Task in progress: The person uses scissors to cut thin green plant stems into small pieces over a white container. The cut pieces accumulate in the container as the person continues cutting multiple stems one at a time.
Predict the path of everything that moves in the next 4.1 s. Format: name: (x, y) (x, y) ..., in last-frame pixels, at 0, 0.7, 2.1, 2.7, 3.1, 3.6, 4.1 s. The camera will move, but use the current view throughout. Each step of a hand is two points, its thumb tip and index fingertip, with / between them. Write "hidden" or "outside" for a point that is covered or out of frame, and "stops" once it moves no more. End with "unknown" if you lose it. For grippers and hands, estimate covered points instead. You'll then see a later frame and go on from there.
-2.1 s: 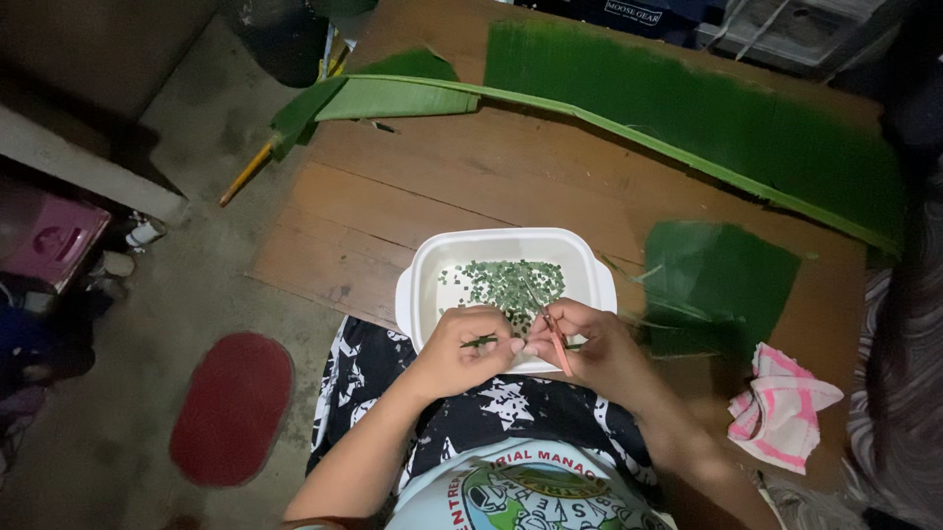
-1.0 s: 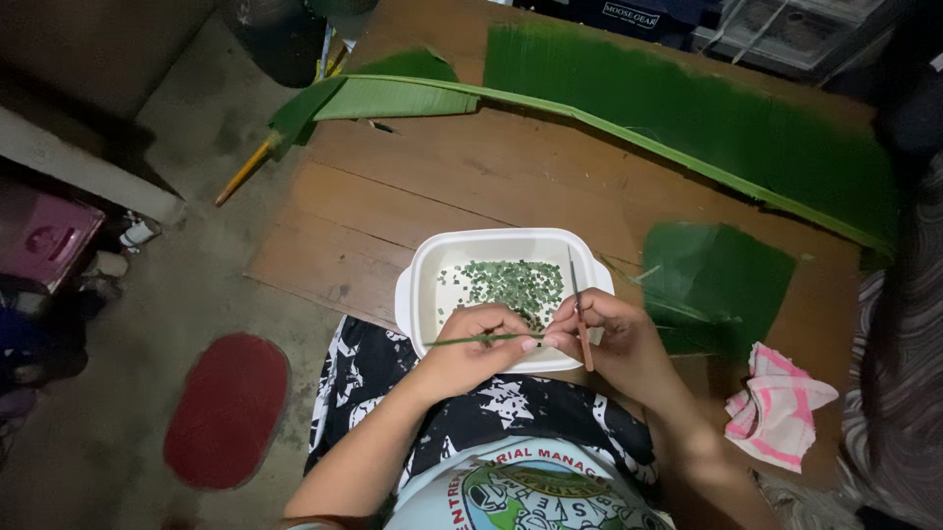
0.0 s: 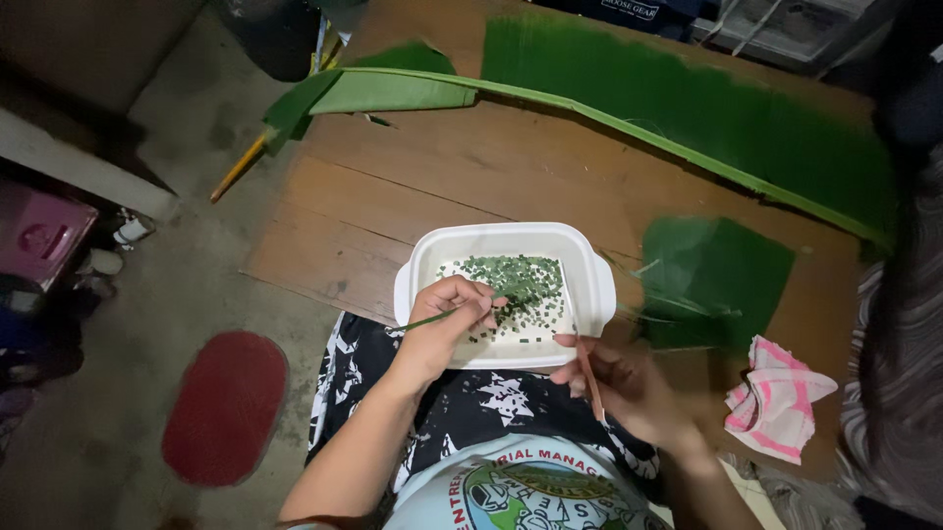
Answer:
pink-handled scissors: (581, 349) (572, 363) (562, 357) (557, 358) (557, 364) (553, 368) (561, 361)
right hand: (582, 382)/(564, 341) (574, 404)/(559, 366) (556, 387)/(544, 370) (551, 390)/(542, 374) (549, 394)/(542, 380) (546, 400)/(539, 384) (552, 392)/(544, 378)

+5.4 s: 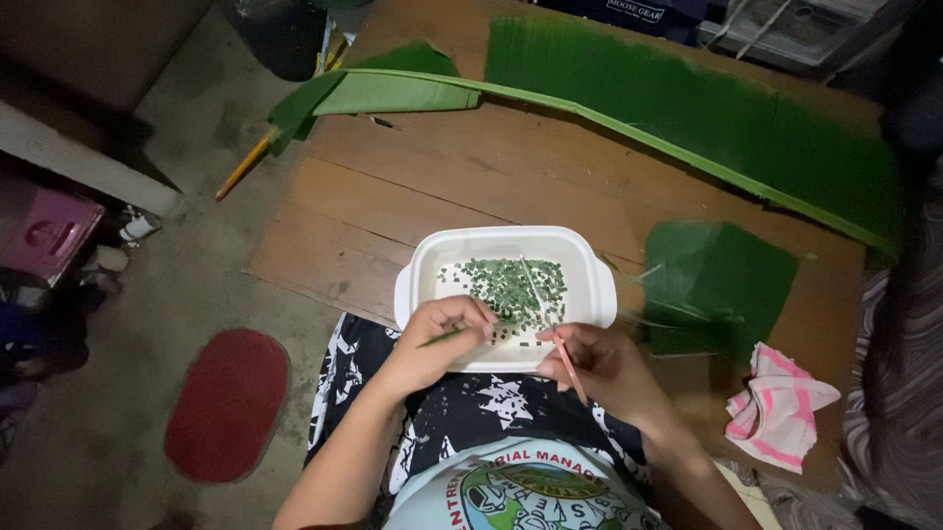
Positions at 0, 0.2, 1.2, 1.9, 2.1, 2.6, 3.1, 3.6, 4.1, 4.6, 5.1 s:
pink-handled scissors: (556, 336) (562, 348) (553, 351) (556, 354) (556, 357) (554, 357) (550, 361) (565, 317) (579, 311) (574, 349) (565, 348)
thin green plant stem: (469, 328) (462, 314) (472, 315) (472, 315) (471, 315) (470, 316) (470, 318) (494, 346) (508, 341) (487, 308) (495, 306)
left hand: (482, 334)/(483, 335) (474, 317)/(474, 321) (488, 314)/(486, 322) (488, 316)/(485, 323) (489, 315)/(487, 323) (492, 315)/(490, 323) (493, 318)/(490, 323) (507, 352)/(511, 353) (498, 352)/(497, 352) (477, 315)/(479, 318) (483, 314)/(484, 319)
right hand: (547, 371)/(541, 341) (558, 381)/(546, 358) (543, 382)/(539, 374) (543, 382)/(543, 382) (544, 388)/(545, 383) (537, 384)/(542, 384) (535, 387)/(540, 386) (540, 350)/(543, 331) (549, 340)/(556, 320) (560, 377)/(554, 361) (552, 376)/(547, 368)

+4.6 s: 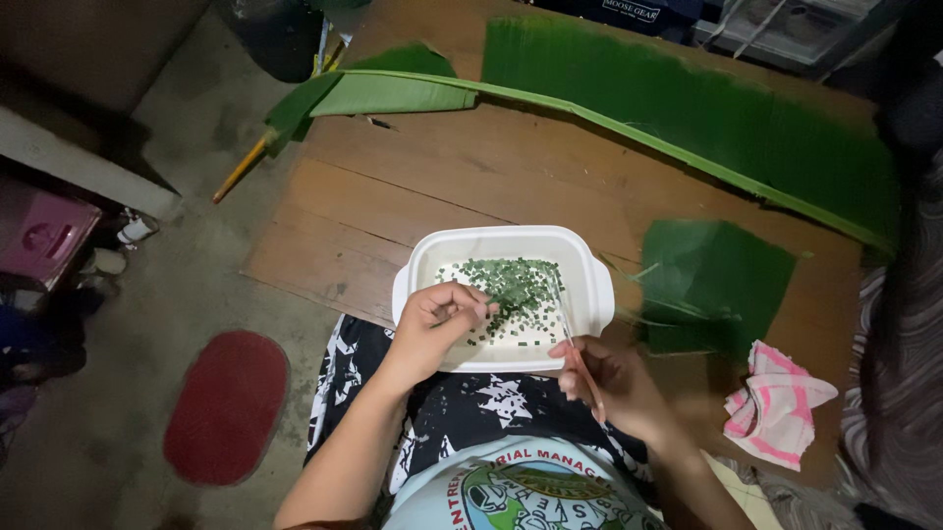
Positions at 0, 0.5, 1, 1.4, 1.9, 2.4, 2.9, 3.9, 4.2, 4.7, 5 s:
pink-handled scissors: (573, 347) (564, 347) (561, 349) (561, 354) (560, 349) (559, 350) (556, 354) (553, 353) (549, 326) (566, 311) (568, 310)
thin green plant stem: (486, 308) (494, 306) (495, 310) (494, 309) (494, 309) (495, 309) (494, 308) (492, 312) (515, 345) (517, 335) (517, 333)
left hand: (477, 315)/(478, 317) (482, 313)/(483, 318) (487, 322)/(486, 326) (482, 319)/(483, 324) (483, 321)/(485, 323) (485, 320)/(484, 324) (483, 320)/(484, 324) (487, 324)/(489, 324) (507, 355)/(506, 357) (490, 341)/(492, 344) (483, 339)/(482, 342)
right hand: (560, 376)/(553, 359) (551, 375)/(546, 367) (548, 376)/(546, 371) (550, 380)/(546, 376) (545, 377)/(545, 377) (543, 378)/(548, 378) (542, 384)/(545, 380) (538, 381)/(541, 377) (532, 349)/(528, 349) (546, 337)/(552, 347) (550, 335)/(555, 345)

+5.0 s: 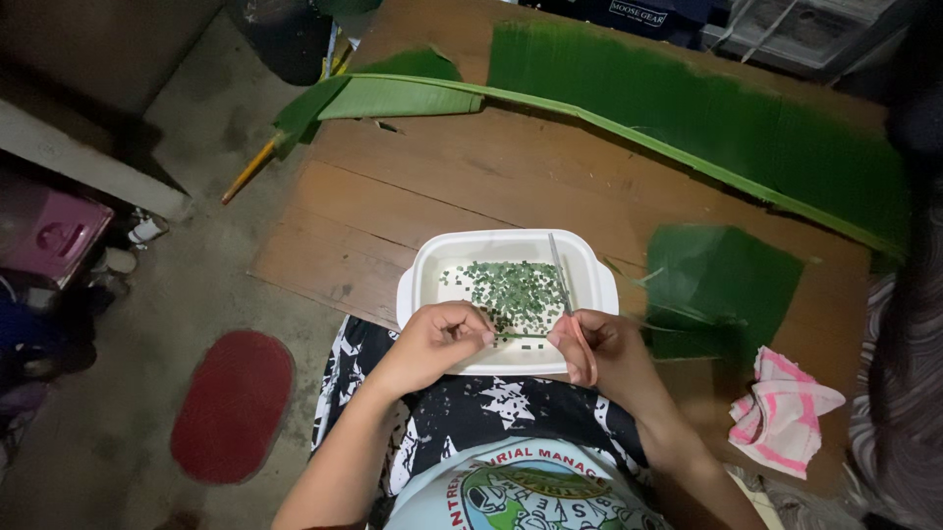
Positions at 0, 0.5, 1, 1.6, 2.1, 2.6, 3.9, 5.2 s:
pink-handled scissors: (572, 314) (576, 315) (564, 349) (562, 349) (562, 348) (564, 352) (562, 356) (564, 364)
thin green plant stem: (520, 336) (509, 325) (501, 310) (509, 309) (511, 312) (511, 313) (513, 325) (513, 328)
left hand: (486, 342)/(485, 344) (472, 328)/(479, 325) (462, 314)/(466, 315) (470, 321)/(467, 324) (471, 316)/(469, 321) (471, 316)/(469, 322) (484, 338)/(476, 341) (484, 338)/(479, 342)
right hand: (553, 338)/(558, 348) (556, 347)/(559, 346) (551, 381)/(549, 373) (548, 373)/(548, 380) (545, 370)/(549, 380) (548, 378)/(550, 382) (547, 380)/(555, 388) (547, 389)/(556, 393)

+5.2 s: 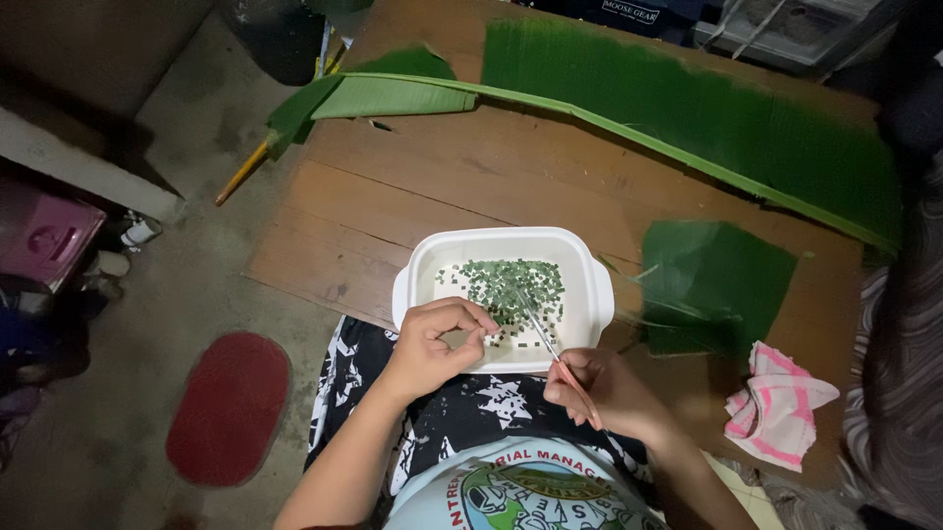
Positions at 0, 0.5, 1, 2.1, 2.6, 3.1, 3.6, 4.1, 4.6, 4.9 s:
pink-handled scissors: (560, 362) (558, 361) (557, 363) (554, 369) (554, 370) (554, 373) (547, 315) (561, 298) (552, 296) (560, 326)
thin green plant stem: (508, 327) (508, 327) (507, 327) (507, 328) (507, 329) (507, 328) (521, 346) (522, 316) (516, 292) (496, 276)
left hand: (480, 338)/(474, 341) (480, 338)/(472, 341) (481, 337)/(473, 340) (486, 338)/(481, 339) (485, 339)/(481, 338) (485, 337)/(483, 336) (503, 358)/(496, 357) (505, 331)/(502, 321) (498, 295)/(501, 291) (488, 281)/(489, 276)
right hand: (543, 388)/(553, 391) (543, 390)/(553, 394) (542, 392)/(555, 397) (538, 395)/(555, 401) (540, 400)/(557, 406) (539, 398)/(557, 404) (530, 339)/(529, 346) (536, 320)/(537, 325) (527, 311)/(529, 311) (533, 349)/(525, 330)

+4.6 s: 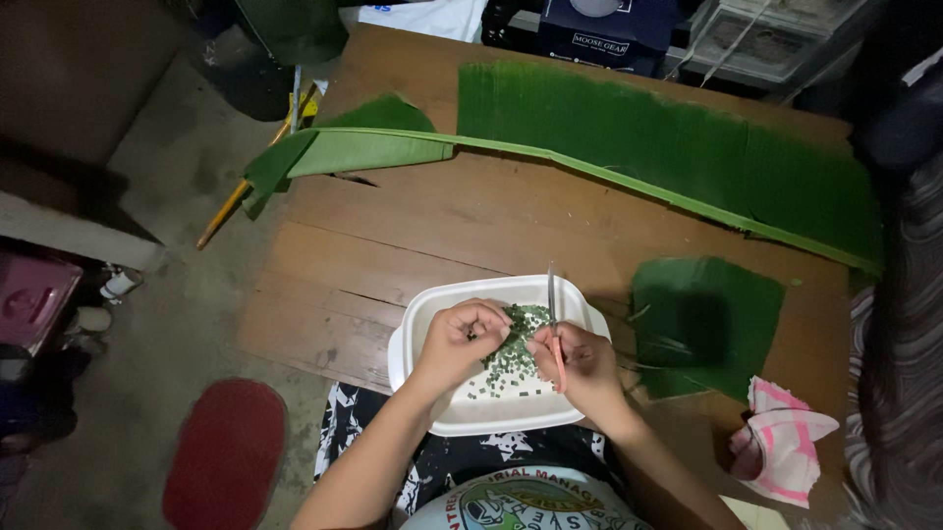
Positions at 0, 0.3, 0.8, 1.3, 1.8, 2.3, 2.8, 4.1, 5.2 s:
pink-handled scissors: (554, 333) (565, 363) (548, 377) (550, 382) (551, 389) (551, 391) (548, 394) (546, 396) (648, 320)
thin green plant stem: (519, 331) (498, 317) (504, 324) (508, 333) (509, 336) (511, 337) (511, 337) (515, 337) hidden
left hand: (501, 335)/(504, 331) (491, 321)/(491, 317) (492, 329)/(491, 323) (496, 341)/(495, 335) (500, 340)/(498, 339) (500, 343)/(500, 342) (502, 341)/(500, 342) (508, 342)/(508, 342) (513, 375)/(497, 350)
right hand: (531, 350)/(532, 349) (540, 388)/(530, 369) (527, 405)/(531, 403) (530, 408)/(537, 409) (530, 416)/(537, 418) (529, 417)/(538, 420) (527, 421)/(540, 425) (528, 428)/(544, 428) (654, 326)/(661, 314)

